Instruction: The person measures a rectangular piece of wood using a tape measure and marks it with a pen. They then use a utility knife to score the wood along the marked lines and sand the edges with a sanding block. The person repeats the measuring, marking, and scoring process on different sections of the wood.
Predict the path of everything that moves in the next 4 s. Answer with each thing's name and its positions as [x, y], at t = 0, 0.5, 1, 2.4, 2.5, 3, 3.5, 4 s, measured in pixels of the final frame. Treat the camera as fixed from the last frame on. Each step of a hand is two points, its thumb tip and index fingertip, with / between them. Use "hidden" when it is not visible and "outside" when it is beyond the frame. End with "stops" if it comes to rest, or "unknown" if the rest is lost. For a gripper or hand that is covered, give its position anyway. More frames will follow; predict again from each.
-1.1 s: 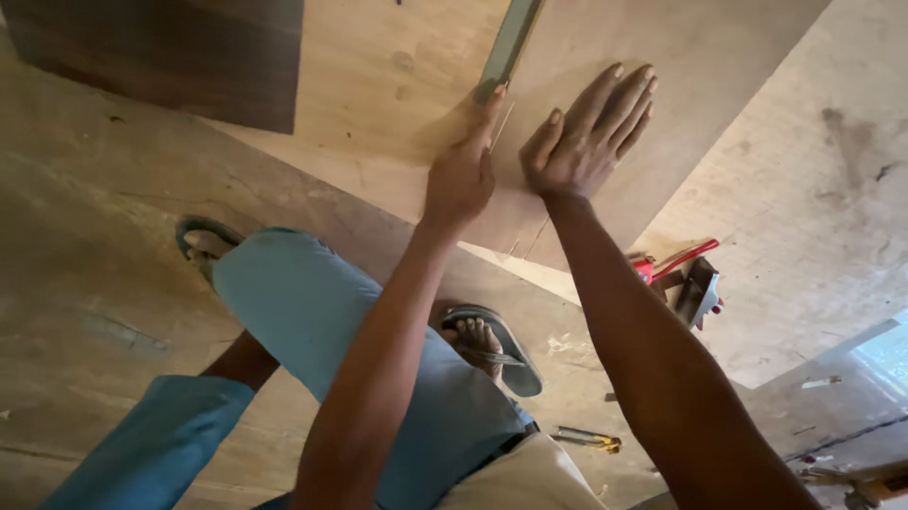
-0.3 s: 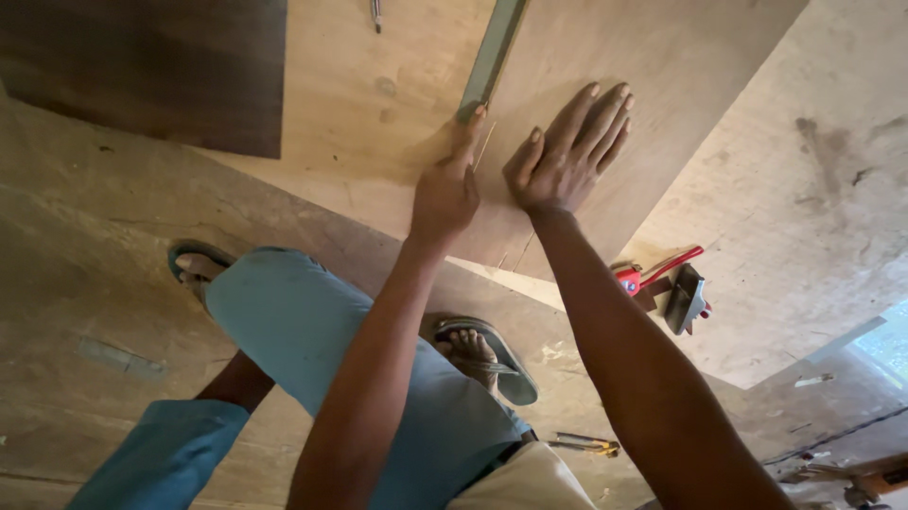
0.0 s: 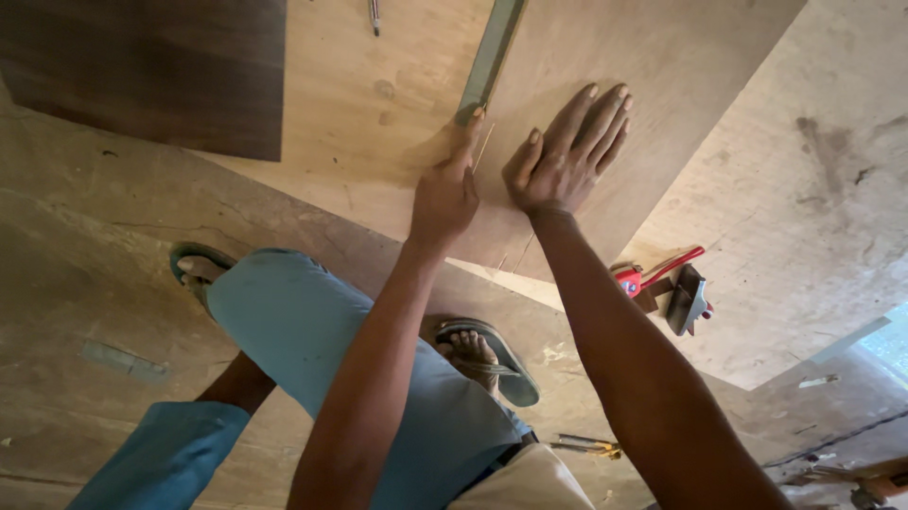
left hand: [466, 164]/[474, 107] [462, 167]/[470, 110] [464, 165]/[476, 109] [465, 169]/[473, 115] [463, 170]/[472, 117] [467, 169]/[473, 114] [453, 203]/[468, 139] [272, 68]/[265, 19]
right hand: [540, 127]/[597, 85] [538, 127]/[593, 84] [539, 127]/[596, 87] [541, 133]/[599, 90] [540, 133]/[598, 90] [543, 130]/[601, 87] [545, 123]/[603, 82] [555, 96]/[619, 52]

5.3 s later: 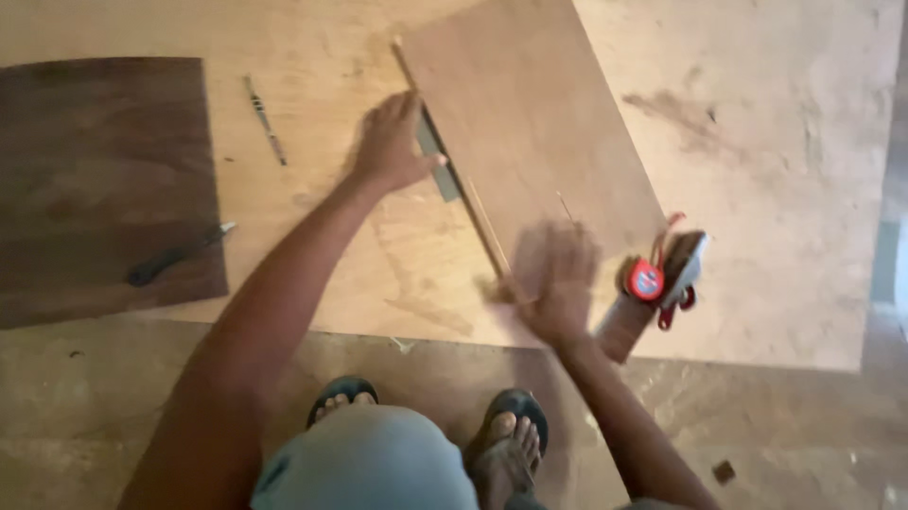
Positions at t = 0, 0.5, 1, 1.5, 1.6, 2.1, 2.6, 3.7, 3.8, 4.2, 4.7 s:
rectangular wooden board: [528, 149] [403, 169] [554, 154] [541, 90] [522, 115] [542, 170] stops
grey-green laminate piece: [438, 160] [438, 160] [438, 160] [438, 160] [438, 160] [414, 202] [413, 268] [492, 409] [500, 410] [520, 410] [515, 415]
left hand: [441, 159]/[415, 87] [524, 109]/[529, 37] [429, 73]/outside [391, 22]/[369, 6] [381, 11]/[364, 2] [389, 187]/[360, 122] [381, 250]/[406, 213] [450, 345]/[444, 353] [454, 342]/[449, 342] [460, 337]/[455, 329] [462, 347]/[460, 342]
right hand: [501, 280]/[553, 229] [532, 293]/[549, 272] [548, 286]/[552, 284] [652, 165]/[643, 171] [643, 161]/[648, 165] [421, 243]/[440, 219] [400, 260]/[423, 238] [470, 327]/[467, 322] [469, 333]/[463, 324] [480, 331]/[481, 322] [476, 343]/[481, 352]

